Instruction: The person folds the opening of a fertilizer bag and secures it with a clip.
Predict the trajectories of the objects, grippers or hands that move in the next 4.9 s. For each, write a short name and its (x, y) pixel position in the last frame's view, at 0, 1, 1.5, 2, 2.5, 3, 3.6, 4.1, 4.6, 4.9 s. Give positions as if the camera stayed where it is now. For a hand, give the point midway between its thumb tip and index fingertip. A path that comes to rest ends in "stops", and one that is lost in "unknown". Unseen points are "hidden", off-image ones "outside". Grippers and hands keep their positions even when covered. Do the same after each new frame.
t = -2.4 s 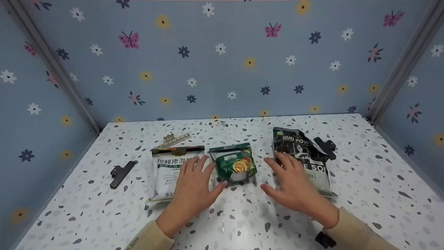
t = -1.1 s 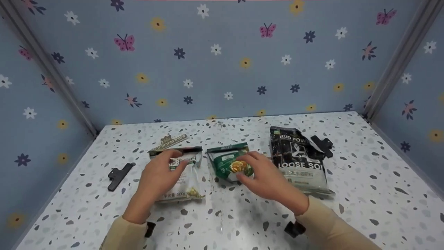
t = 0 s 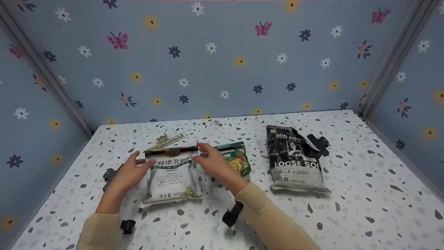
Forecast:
white fertilizer bag: (171, 177) (171, 176) (168, 177) (166, 176) (162, 176) (163, 166) stops
left hand: (142, 151) (141, 149) (135, 141) (132, 141) (130, 140) (127, 137) (125, 140) (127, 139) (133, 144) (134, 143)
right hand: (189, 147) (191, 146) (189, 141) (185, 140) (183, 142) (184, 137) (183, 138) (185, 137) (186, 138) (193, 136)

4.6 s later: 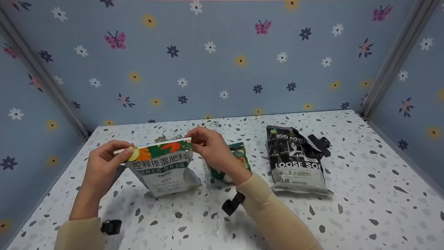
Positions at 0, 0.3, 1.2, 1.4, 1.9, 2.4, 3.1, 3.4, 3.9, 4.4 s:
right hand: (184, 139) (191, 137) (144, 143) (138, 145) (141, 145) (153, 144) (167, 144) (172, 144) (174, 144) (176, 143)

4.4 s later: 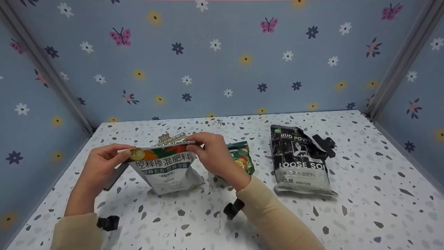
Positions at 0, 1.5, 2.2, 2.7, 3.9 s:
black bag clip: (116, 175) (112, 179) (113, 178) (114, 173) (121, 138)
left hand: (129, 147) (112, 169) (109, 167) (111, 158) (121, 125)

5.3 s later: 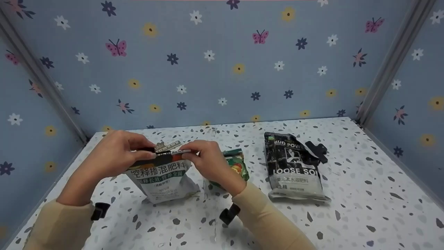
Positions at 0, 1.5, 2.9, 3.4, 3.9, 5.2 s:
black bag clip: (151, 159) (147, 154) (149, 149) (148, 145) (145, 144) (139, 160)
left hand: (150, 150) (134, 154) (140, 163) (137, 161) (133, 165) (129, 184)
right hand: (175, 151) (175, 150) (178, 174) (179, 174) (175, 168) (173, 177)

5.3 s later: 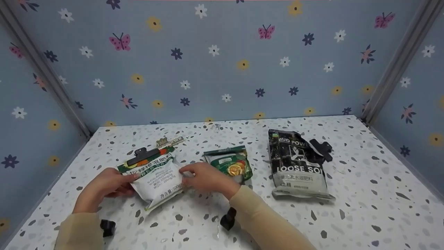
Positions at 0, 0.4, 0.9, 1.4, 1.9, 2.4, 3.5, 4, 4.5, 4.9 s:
white fertilizer bag: (155, 178) (156, 178) (142, 178) stops
left hand: (132, 178) (121, 170) (145, 147) (189, 140) (207, 141) (205, 145) (207, 137) (206, 135) stops
right hand: (175, 172) (177, 169) (190, 156) (225, 144) (234, 141) (240, 141) (244, 136) (244, 135) stops

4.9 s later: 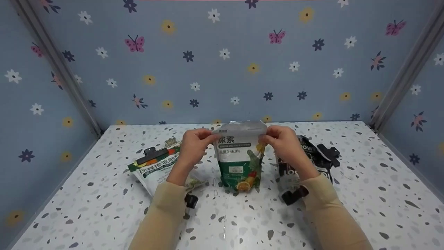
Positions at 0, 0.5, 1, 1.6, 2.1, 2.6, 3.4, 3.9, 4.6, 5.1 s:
left hand: (215, 133) (215, 134) (219, 136) (221, 138) (221, 138) (219, 138) (219, 139) (219, 140) (219, 138) (199, 124)
right hand: (254, 134) (256, 135) (257, 136) (252, 134) (238, 139) (219, 139) (234, 141) (248, 143) (253, 141) (253, 141)

